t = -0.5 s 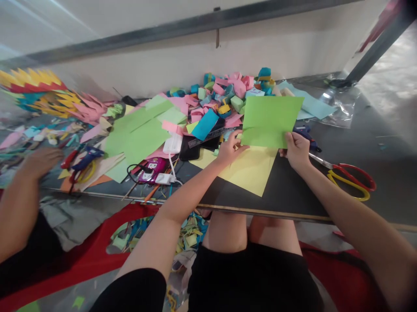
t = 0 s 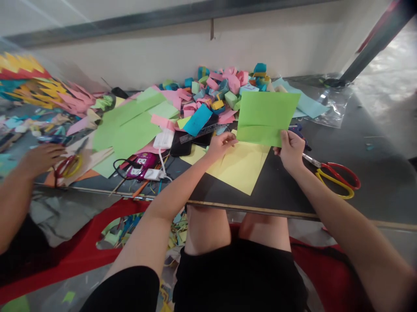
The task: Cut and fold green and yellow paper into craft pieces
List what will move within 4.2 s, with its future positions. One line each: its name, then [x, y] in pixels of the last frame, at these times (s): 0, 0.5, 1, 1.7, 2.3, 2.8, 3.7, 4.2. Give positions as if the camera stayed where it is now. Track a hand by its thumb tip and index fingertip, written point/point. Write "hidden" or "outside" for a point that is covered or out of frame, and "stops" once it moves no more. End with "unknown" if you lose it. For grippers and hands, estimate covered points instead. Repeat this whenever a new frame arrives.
green paper sheet: [266, 119] [263, 118] [262, 118] [252, 124] [259, 122] [253, 125] [250, 127] [246, 125]
blue paper strip with writing: [197, 120] [197, 120] [197, 120] [197, 120] [197, 120] [197, 120] [183, 77] [240, 143]
left hand: [239, 140]/[234, 142] [238, 139]/[233, 142] [234, 137]/[231, 129] [232, 132]/[229, 140] [236, 134]/[232, 140] [226, 130]/[225, 132] [187, 74]/[195, 81] [241, 141]/[230, 141]
right hand: [280, 128]/[281, 142] [278, 128]/[277, 141] [274, 131]/[273, 140] [262, 144]/[265, 151] [274, 137]/[282, 144] [263, 143]/[264, 147] [261, 140]/[262, 146] [260, 142]/[260, 148]

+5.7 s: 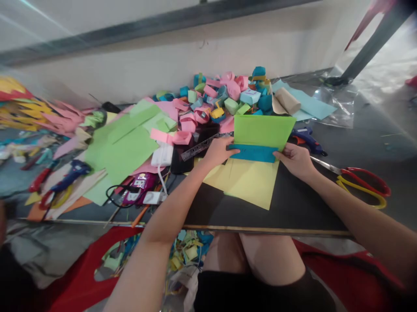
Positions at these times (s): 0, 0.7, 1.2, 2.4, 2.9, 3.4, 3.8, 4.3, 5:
green paper sheet: [261, 134] [262, 133] [262, 134] [268, 119] [265, 121] stops
blue paper strip with writing: [253, 153] [256, 151] [258, 150] [263, 142] stops
left hand: [239, 148]/[237, 143] [242, 147]/[232, 150] [240, 148]/[230, 152] [240, 136]/[239, 140] [240, 134]/[235, 144] [240, 137]/[235, 144] [240, 137]/[236, 144] [241, 137]/[235, 146] [239, 132]/[238, 140]
right hand: [270, 151]/[269, 147] [273, 150]/[271, 147] [270, 152]/[268, 147] [283, 142]/[280, 139] stops

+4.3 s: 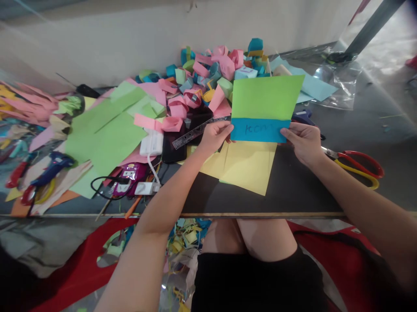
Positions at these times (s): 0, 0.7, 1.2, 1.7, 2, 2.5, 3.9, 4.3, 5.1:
green paper sheet: [264, 106] [264, 106] [267, 104] [261, 107] [260, 108] [243, 135] [241, 154] [241, 155] [246, 152]
blue paper strip with writing: [259, 130] [258, 131] [258, 130] [258, 130] [257, 131] [258, 146] [229, 105] [225, 109] [219, 104]
left hand: [237, 124]/[231, 134] [235, 119]/[234, 127] [234, 118]/[234, 127] [234, 119]/[232, 127] [238, 121]/[229, 110] [253, 162]/[257, 138] [224, 115]/[224, 113] [216, 108]/[217, 105] [254, 142]/[248, 116]
right hand: [279, 129]/[276, 126] [279, 130]/[277, 127] [279, 130]/[279, 128] [274, 135]/[275, 135] [273, 137]/[271, 135] [268, 147]/[267, 121] [263, 155]/[257, 131] [264, 158]/[257, 131] [265, 154]/[262, 133]

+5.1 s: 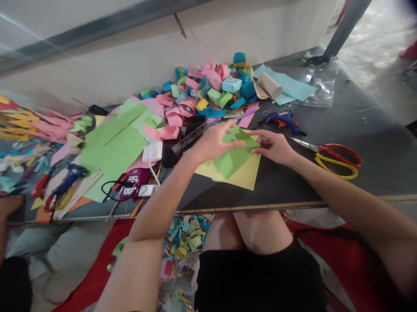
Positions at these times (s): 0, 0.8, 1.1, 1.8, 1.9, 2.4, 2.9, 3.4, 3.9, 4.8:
green paper sheet: [235, 153] [230, 155] [244, 134] [233, 117] [229, 118] [226, 116] [231, 113] [228, 111] [229, 116] [242, 128]
left hand: [240, 143]/[235, 121] [231, 139]/[236, 132] [232, 135]/[227, 112] [226, 125]/[233, 123] [227, 125]/[235, 123] [229, 122]/[234, 125] [238, 123]/[239, 132] [225, 119]/[227, 122] [229, 125]/[231, 128] [228, 132]/[232, 134]
right hand: [250, 153]/[248, 135] [233, 128]/[240, 131] [239, 104]/[244, 114] [234, 122]/[236, 119] [235, 121]/[236, 118] [236, 118]/[239, 121] [244, 123]/[253, 124] [249, 117]/[253, 116] [243, 121]/[244, 120] [258, 121]/[264, 120]

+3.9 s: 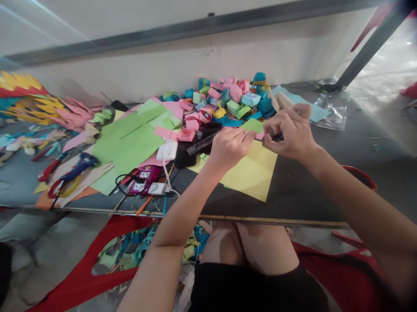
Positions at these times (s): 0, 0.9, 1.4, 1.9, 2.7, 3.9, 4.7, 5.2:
green paper sheet: [251, 127] [266, 138] [264, 140] [268, 144] [266, 143] [270, 149] [260, 155] [266, 137]
left hand: [252, 134]/[251, 137] [254, 141]/[255, 143] [255, 142]/[256, 144] [257, 142]/[258, 143] [255, 145]/[255, 135] [253, 145]/[256, 147] [254, 144]/[264, 143] [253, 144]/[259, 140]
right hand: [263, 133]/[265, 132] [280, 134]/[287, 134] [276, 137]/[281, 139] [278, 137]/[287, 140] [264, 141]/[264, 142] [263, 148]/[274, 145] [270, 143]/[285, 142] [291, 142]/[310, 140]

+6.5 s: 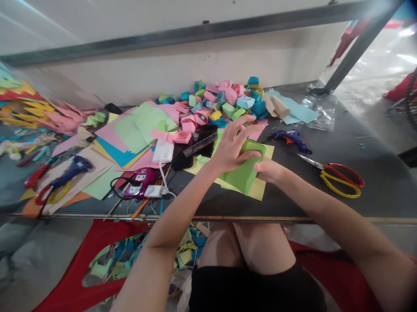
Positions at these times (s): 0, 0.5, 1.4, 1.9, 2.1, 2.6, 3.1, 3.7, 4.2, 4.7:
green paper sheet: [240, 165] [241, 166] [242, 146] [243, 146] [243, 149] [240, 166] [240, 173] stops
left hand: [262, 159]/[263, 128] [252, 140]/[247, 142] [253, 120]/[250, 124] [255, 121]/[251, 123] [254, 120]/[249, 122] [247, 133]/[238, 141] [239, 148]/[235, 155] [241, 147]/[235, 156] [240, 147]/[235, 154] [237, 146]/[235, 151]
right hand: [252, 169]/[234, 156] [251, 146]/[252, 142] [249, 123]/[254, 125] [250, 120]/[256, 125] [249, 120]/[256, 125] [252, 139]/[254, 143] [253, 147]/[257, 155] [255, 146]/[256, 153] [256, 146]/[258, 154] [258, 144]/[259, 153]

